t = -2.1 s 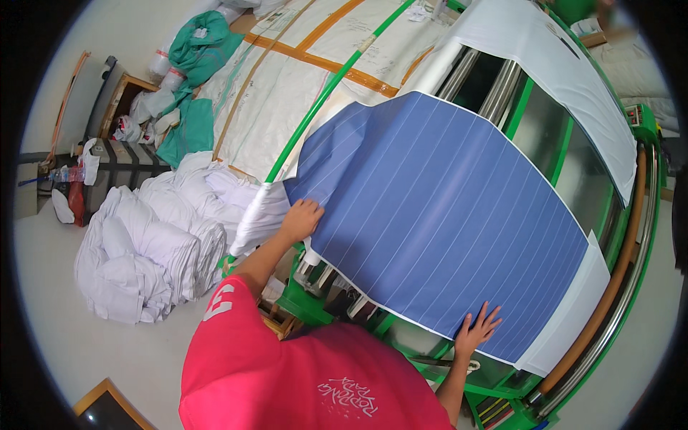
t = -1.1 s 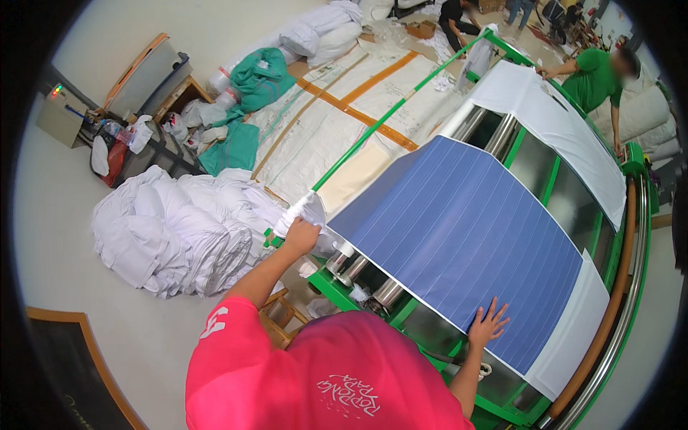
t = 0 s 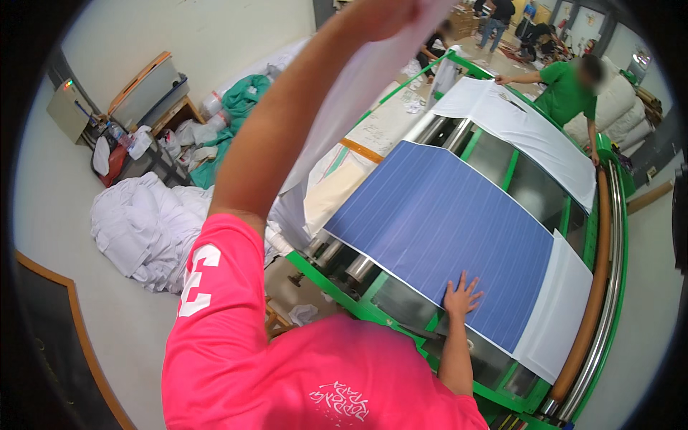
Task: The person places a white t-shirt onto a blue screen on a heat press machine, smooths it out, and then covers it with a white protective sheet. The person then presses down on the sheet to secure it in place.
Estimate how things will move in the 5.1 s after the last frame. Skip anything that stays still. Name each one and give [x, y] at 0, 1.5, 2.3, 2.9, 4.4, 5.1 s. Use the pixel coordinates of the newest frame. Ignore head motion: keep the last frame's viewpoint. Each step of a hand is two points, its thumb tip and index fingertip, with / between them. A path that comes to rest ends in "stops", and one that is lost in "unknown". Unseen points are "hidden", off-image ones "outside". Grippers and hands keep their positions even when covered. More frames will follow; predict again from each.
white fabric piece: [339, 113] [457, 251] [457, 256] [444, 247] [455, 216] [452, 240]
blue pinstriped transfer sheet: [446, 231] [456, 208] stops
left hand: outside [414, 266]/[409, 268] [402, 272]/[403, 268] [425, 259]/[432, 256] [323, 169]/[332, 170] [326, 227]/[328, 228]
right hand: [448, 284]/[464, 273] [476, 303]/[468, 303] [445, 288]/[445, 279] [450, 301]/[431, 298] [528, 327]/[524, 322] [512, 326]/[510, 325]

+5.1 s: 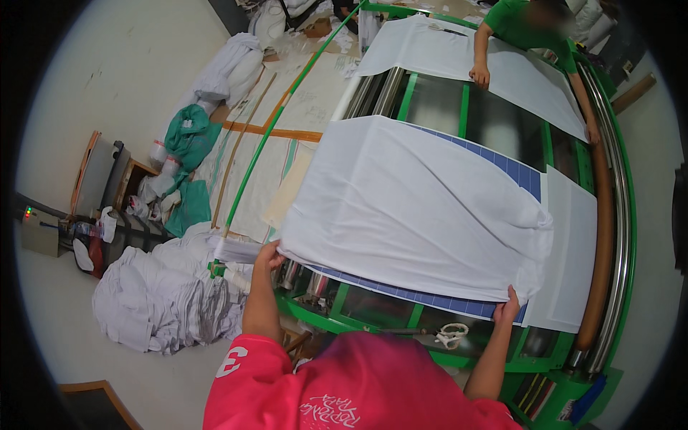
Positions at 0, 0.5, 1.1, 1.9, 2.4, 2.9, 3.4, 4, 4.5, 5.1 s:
white fabric piece: [414, 210] [426, 210] [445, 228] [422, 227] [405, 222] [415, 235] [439, 230] [428, 237] stops
blue pinstriped transfer sheet: [409, 295] [409, 295] [409, 295] [447, 313] [431, 303] [452, 299] [490, 293] [495, 209] [504, 215] [498, 213]
left hand: [282, 238]/[285, 238] [349, 260]/[339, 238] [333, 259]/[332, 255] [356, 281]/[355, 255] [353, 280]/[350, 275] [463, 201]/[468, 189] [480, 183]/[474, 173] [469, 179]/[473, 161] [480, 205]/[483, 198] [450, 199]/[453, 191]
right hand: [511, 284]/[509, 282] [506, 283]/[512, 278] [526, 290]/[531, 284] [509, 289]/[521, 273] [482, 295]/[499, 280] [478, 297]/[484, 294] [486, 298]/[491, 298] [480, 298]/[486, 298] stops

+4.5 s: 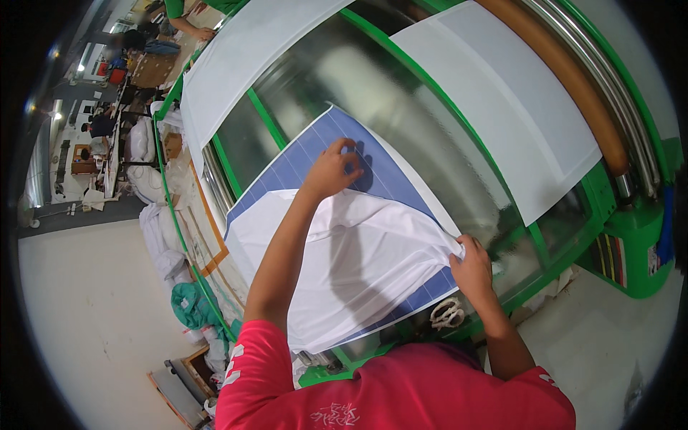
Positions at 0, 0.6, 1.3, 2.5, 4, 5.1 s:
white fabric piece: [344, 263] [338, 266] [336, 257] [363, 230] [324, 247] [313, 244]
blue pinstriped transfer sheet: [371, 177] [358, 189] [289, 170] [282, 174] [264, 177] [264, 177]
left hand: [359, 175]/[355, 164] [324, 213]/[321, 199] [327, 188]/[320, 174] [350, 93]/[347, 91] [327, 248]/[308, 232] [233, 197]/[230, 195]
right hand: [453, 255]/[460, 242] [455, 252]/[461, 238] [458, 251]/[465, 238] [452, 270]/[459, 266] [467, 225]/[486, 198] [426, 247]/[430, 221]

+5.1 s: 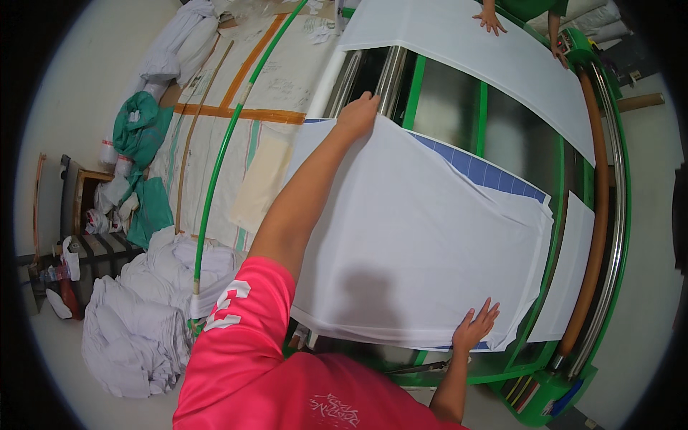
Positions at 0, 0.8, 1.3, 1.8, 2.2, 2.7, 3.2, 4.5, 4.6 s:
white fabric piece: [409, 236] [400, 227] [387, 235] [393, 239] [396, 238] [383, 242] [382, 237] [427, 255] [429, 254]
left hand: [373, 111]/[372, 106] [356, 123]/[353, 117] [284, 259]/[269, 238] [282, 267]/[271, 253] [288, 277]/[286, 274] [277, 296]/[273, 295] [273, 278]/[273, 277] [385, 320]/[388, 298] [385, 319]/[388, 297]

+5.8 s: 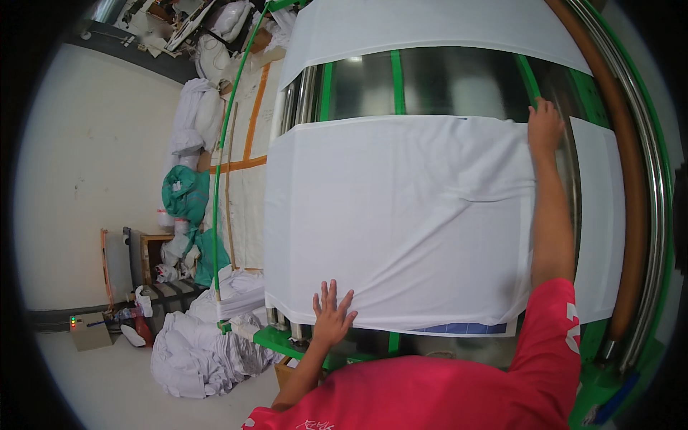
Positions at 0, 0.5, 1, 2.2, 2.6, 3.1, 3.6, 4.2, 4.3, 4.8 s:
white fabric piece: [398, 224] [399, 220] [398, 220] [399, 221] [396, 220] [406, 224] [407, 235] [404, 243] [410, 242] [406, 247]
white-handled scissors: [439, 355] [439, 355] [439, 355] [439, 355] [439, 355] [439, 355] [419, 356] [424, 367] stops
right hand: [531, 108]/[536, 100] [450, 132]/[452, 108] [512, 125]/[513, 116] [497, 133]/[507, 117] [487, 132]/[500, 115] [463, 229]/[477, 204] [426, 364]/[429, 352] [529, 294]/[532, 295] [535, 300]/[538, 300] [528, 314]/[543, 312]

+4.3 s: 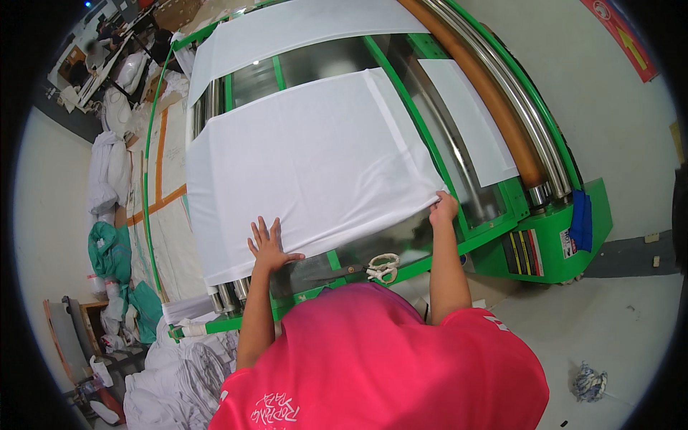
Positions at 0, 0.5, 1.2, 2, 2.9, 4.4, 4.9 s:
white fabric piece: [312, 174] [309, 177] [300, 174] [320, 158] [317, 153] [311, 164] [305, 173]
left hand: [305, 262]/[274, 219] [303, 265]/[273, 220] [305, 265]/[275, 222] [349, 124]/[345, 108] [331, 95]/[325, 83] [254, 167]/[244, 151] [275, 256]/[261, 239]
right hand: [438, 189]/[442, 190] [438, 200]/[451, 193] [429, 189]/[425, 187] [436, 212]/[436, 211] [435, 215]/[440, 215] [438, 210]/[452, 207] [429, 197]/[443, 196]

